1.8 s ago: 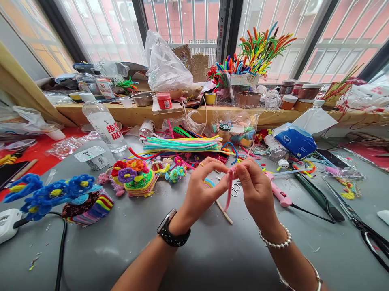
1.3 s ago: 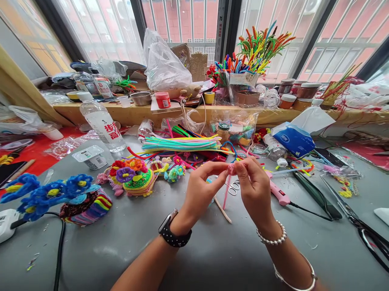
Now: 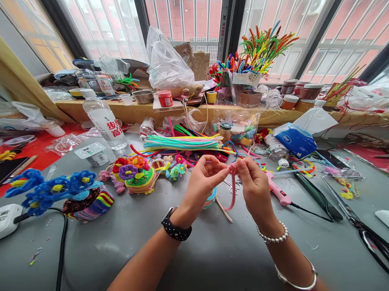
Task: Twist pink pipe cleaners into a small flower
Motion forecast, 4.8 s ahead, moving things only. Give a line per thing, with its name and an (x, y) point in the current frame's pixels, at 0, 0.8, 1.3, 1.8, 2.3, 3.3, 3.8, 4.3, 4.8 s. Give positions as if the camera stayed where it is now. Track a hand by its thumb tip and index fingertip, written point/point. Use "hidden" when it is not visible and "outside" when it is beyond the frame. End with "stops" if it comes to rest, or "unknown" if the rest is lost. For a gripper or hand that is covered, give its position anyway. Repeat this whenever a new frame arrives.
pink pipe cleaner: (233, 171) (231, 172) (224, 165) (228, 163) (231, 165) (226, 161) (234, 164) stops
left hand: (233, 170)/(218, 165) (233, 170)/(226, 164) (226, 164)/(217, 158) (225, 169)/(226, 164) (226, 172)/(230, 171) (222, 168)/(218, 166) (228, 171)/(231, 164) (226, 171)/(233, 163) (226, 171)/(234, 165)
right hand: (239, 162)/(234, 173) (235, 164)/(233, 177) (233, 166)/(235, 164) (229, 170)/(228, 167) (229, 171)/(232, 170) (229, 170)/(229, 166) (236, 169)/(235, 167) (232, 170)/(233, 170) (232, 172)/(233, 173)

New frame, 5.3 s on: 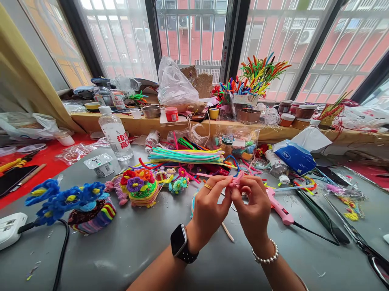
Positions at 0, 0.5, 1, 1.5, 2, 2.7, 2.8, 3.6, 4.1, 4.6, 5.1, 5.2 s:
pink pipe cleaner: (235, 183) (235, 183) (230, 179) (228, 178) (227, 177) (224, 176) (224, 176) (224, 177) (221, 179) (220, 182) (219, 177) (219, 172)
left hand: (229, 187)/(236, 181) (230, 188)/(235, 182) (228, 185)/(232, 182) (227, 183)/(232, 179) (224, 181)/(231, 176) (223, 179)/(227, 173) (222, 178)/(226, 171) (219, 178)/(225, 171) (217, 177)/(222, 170) (214, 177)/(220, 169) (212, 175)/(217, 168) (209, 173)/(215, 168)
right hand: (235, 186)/(235, 186) (236, 186)/(237, 187) (231, 183)/(231, 183) (230, 182)/(229, 183) (229, 181)/(229, 182) (228, 180)/(226, 183) (228, 180)/(225, 184) (232, 179)/(228, 183) (226, 186)/(227, 187) (224, 194)/(230, 197) (232, 185)/(235, 180) (234, 185)/(235, 177)

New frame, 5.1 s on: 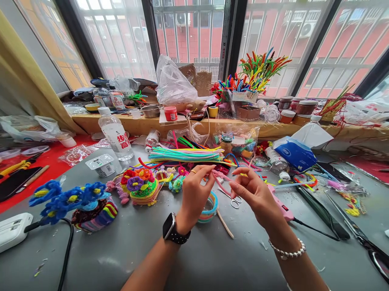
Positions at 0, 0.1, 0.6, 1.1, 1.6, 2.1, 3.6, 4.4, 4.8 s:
pink pipe cleaner: (218, 175) (218, 171) (225, 173) (221, 176) (244, 194) (229, 176) (227, 174) (224, 174) (228, 179)
left hand: (211, 173)/(216, 167) (209, 172)/(214, 167) (225, 178)/(226, 171) (217, 173)/(216, 166) (241, 202)/(242, 192) (230, 181)/(225, 171) (232, 182)/(228, 184) (227, 176)/(224, 180) (232, 184)/(227, 187)
right hand: (230, 183)/(234, 178) (233, 183)/(234, 175) (242, 187)/(232, 174) (246, 198)/(238, 199) (271, 174)/(261, 175) (233, 179)/(228, 181) (238, 177)/(232, 180) (234, 176)/(232, 180) (235, 180)/(236, 191)

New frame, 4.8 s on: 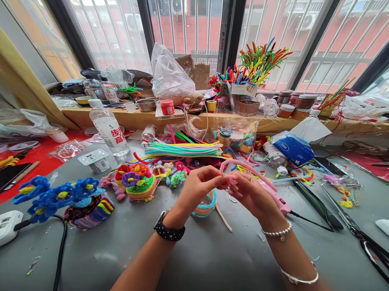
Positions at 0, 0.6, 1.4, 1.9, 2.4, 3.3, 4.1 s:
left hand: (231, 179)/(225, 182) (226, 172)/(222, 175) stops
right hand: (233, 174)/(235, 186) (231, 172)/(229, 177) (233, 178)/(225, 172) (233, 178)/(225, 171) (236, 172)/(229, 174) (230, 175)/(224, 175) (234, 171)/(232, 179)

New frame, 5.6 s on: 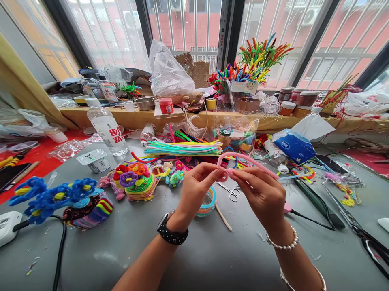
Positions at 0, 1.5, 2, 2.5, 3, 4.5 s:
left hand: (224, 170)/(222, 174) (226, 171)/(220, 178) (226, 169)/(223, 180) (226, 169)/(221, 182) (227, 171)/(220, 177) (228, 176)/(223, 180)
right hand: (236, 178)/(228, 170) (229, 174)/(227, 179) (230, 172)/(230, 180) (230, 174)/(229, 181) (233, 170)/(230, 176) (221, 180)/(222, 183)

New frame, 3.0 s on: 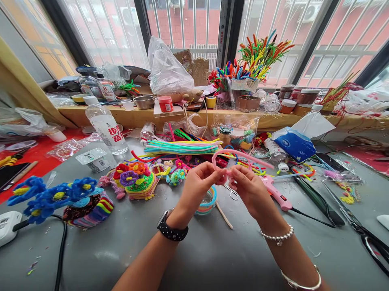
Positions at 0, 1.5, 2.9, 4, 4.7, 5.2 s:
pink pipe cleaner: (220, 168) (225, 171) (234, 163) (229, 165) (221, 167) (221, 171)
left hand: (228, 169)/(221, 175) (229, 174)/(224, 178) (229, 180)/(235, 167) (223, 175)/(224, 167) (223, 170)/(219, 162) (221, 169)/(220, 157)
right hand: (234, 168)/(230, 174) (222, 179)/(223, 181) (232, 174)/(232, 175) (228, 172)/(228, 173) (220, 183)/(220, 182) (223, 186)/(224, 190)

